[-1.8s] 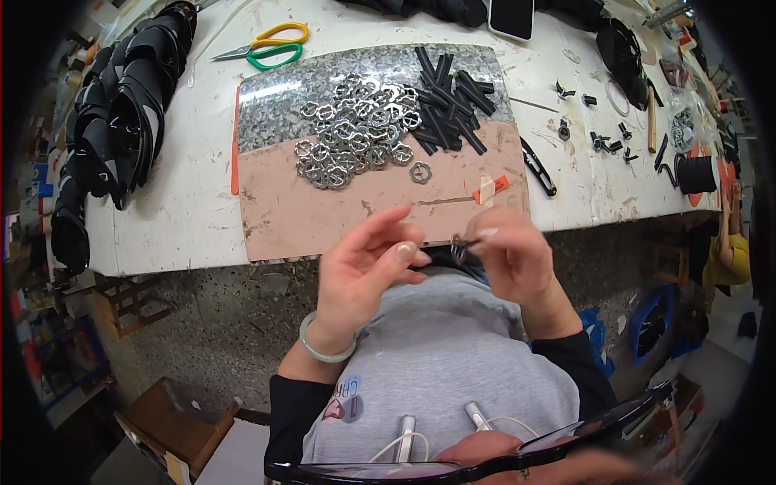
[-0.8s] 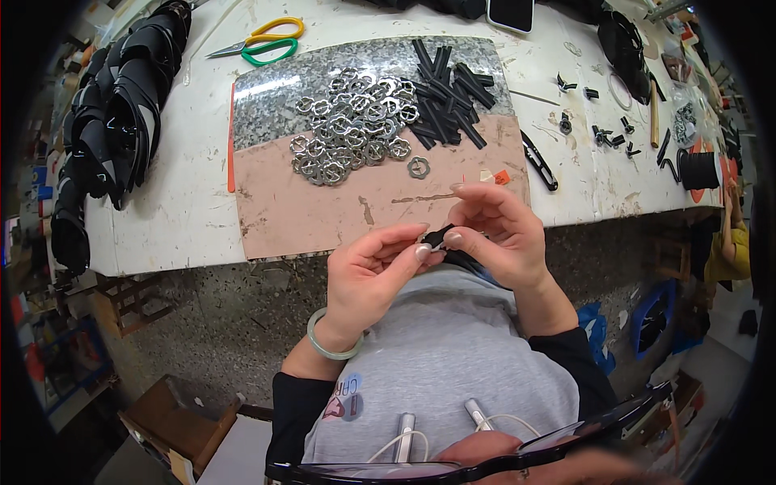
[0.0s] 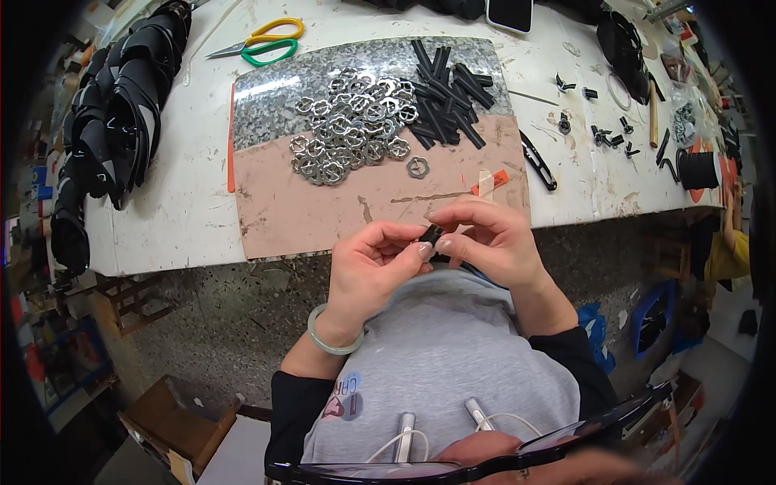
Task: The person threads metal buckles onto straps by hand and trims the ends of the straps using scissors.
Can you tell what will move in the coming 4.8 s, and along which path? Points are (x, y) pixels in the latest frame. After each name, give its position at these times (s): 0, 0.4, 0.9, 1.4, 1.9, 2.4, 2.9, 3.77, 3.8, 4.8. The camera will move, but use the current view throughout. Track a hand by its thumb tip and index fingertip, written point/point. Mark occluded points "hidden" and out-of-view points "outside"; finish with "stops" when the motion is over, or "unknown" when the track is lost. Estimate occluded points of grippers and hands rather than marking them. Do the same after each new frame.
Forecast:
metal buckle with black strap: (430, 235) (437, 237) (607, 145) stops
metal buckle with black strap: (564, 124) (564, 124) (564, 124) (558, 126) (493, 210) (480, 211) (479, 235) (479, 242) (479, 242) (470, 252)
left hand: (422, 247)/(423, 230) (428, 252)/(426, 224) (411, 225)/(412, 198) (441, 224)/(443, 199) (478, 235)/(482, 211) (462, 226)/(470, 215) (458, 236)/(468, 236) (463, 252)/(465, 236) (461, 251)/(464, 236) (461, 261)/(462, 250)
right hand: (446, 238)/(435, 217) (461, 236)/(456, 222) (600, 150)/(604, 143) (553, 139)/(560, 137) (497, 234)/(499, 218) (487, 230)/(488, 195) (492, 240)/(475, 225) (487, 244)/(478, 236) (487, 245)/(477, 236) (486, 245)/(473, 246)

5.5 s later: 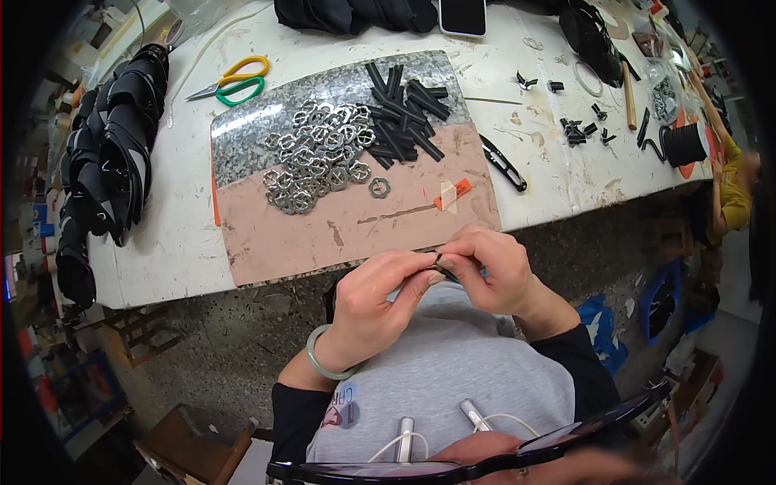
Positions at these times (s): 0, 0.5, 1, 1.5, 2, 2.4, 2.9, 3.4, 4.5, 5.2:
metal buckle with black strap: (438, 262) (434, 265) (442, 263) (435, 254) (440, 245) (436, 240) (459, 84) (467, 41) stops
metal buckle with black strap: (557, 86) (557, 86) (557, 86) (557, 86) (557, 86) (557, 86) (557, 86) (557, 102) (494, 188) (489, 180)
left hand: (429, 278)/(430, 260) (424, 274)/(425, 254) (432, 284)/(433, 260) (423, 273)/(436, 262) (424, 262)/(430, 236) (426, 250)/(429, 233) (468, 81)/(464, 73) (562, 97)/(551, 86) (497, 196)/(500, 166) (495, 181)/(495, 170)
right hand: (446, 260)/(451, 253) (459, 258)/(448, 263) (462, 263)/(453, 255) (458, 256)/(440, 245) (457, 250)/(448, 240) (458, 250)/(456, 232) (570, 99)/(571, 93) (581, 107)/(591, 78) (517, 190)/(512, 179) (519, 182)/(502, 174)

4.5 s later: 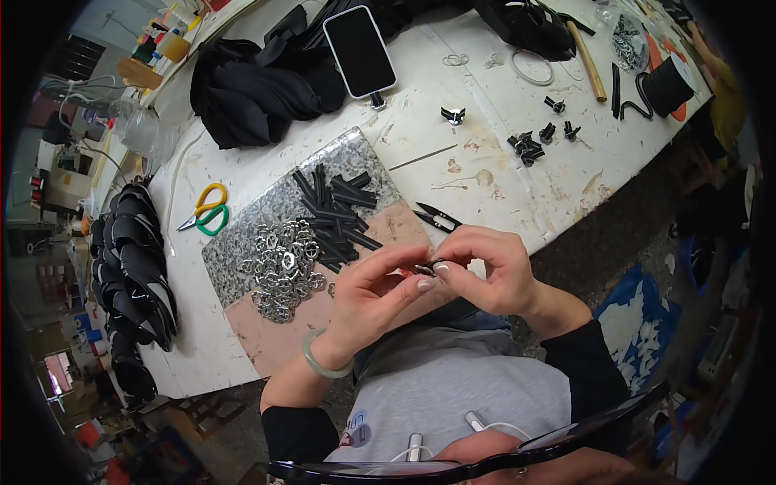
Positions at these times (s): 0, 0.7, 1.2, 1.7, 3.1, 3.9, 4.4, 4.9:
metal buckle with black strap: (429, 268) (423, 260) (424, 262) (432, 264) (428, 259) (434, 252) (383, 125) (370, 132)
metal buckle with black strap: (453, 116) (453, 116) (453, 116) (453, 116) (453, 116) (453, 116) (444, 120) (434, 198)
left hand: (425, 284)/(422, 252) (419, 271)/(422, 254) (420, 276)/(422, 251) (424, 277)/(427, 260) (423, 269)/(428, 252) (431, 258)/(438, 240) (397, 121)/(386, 89) (423, 216)/(427, 186)
right hand: (447, 269)/(439, 260) (447, 260)/(432, 254) (443, 265)/(433, 253) (445, 268)/(437, 258) (448, 256)/(438, 256) (449, 249)/(445, 249) (461, 129)/(450, 124) (446, 213)/(445, 191)

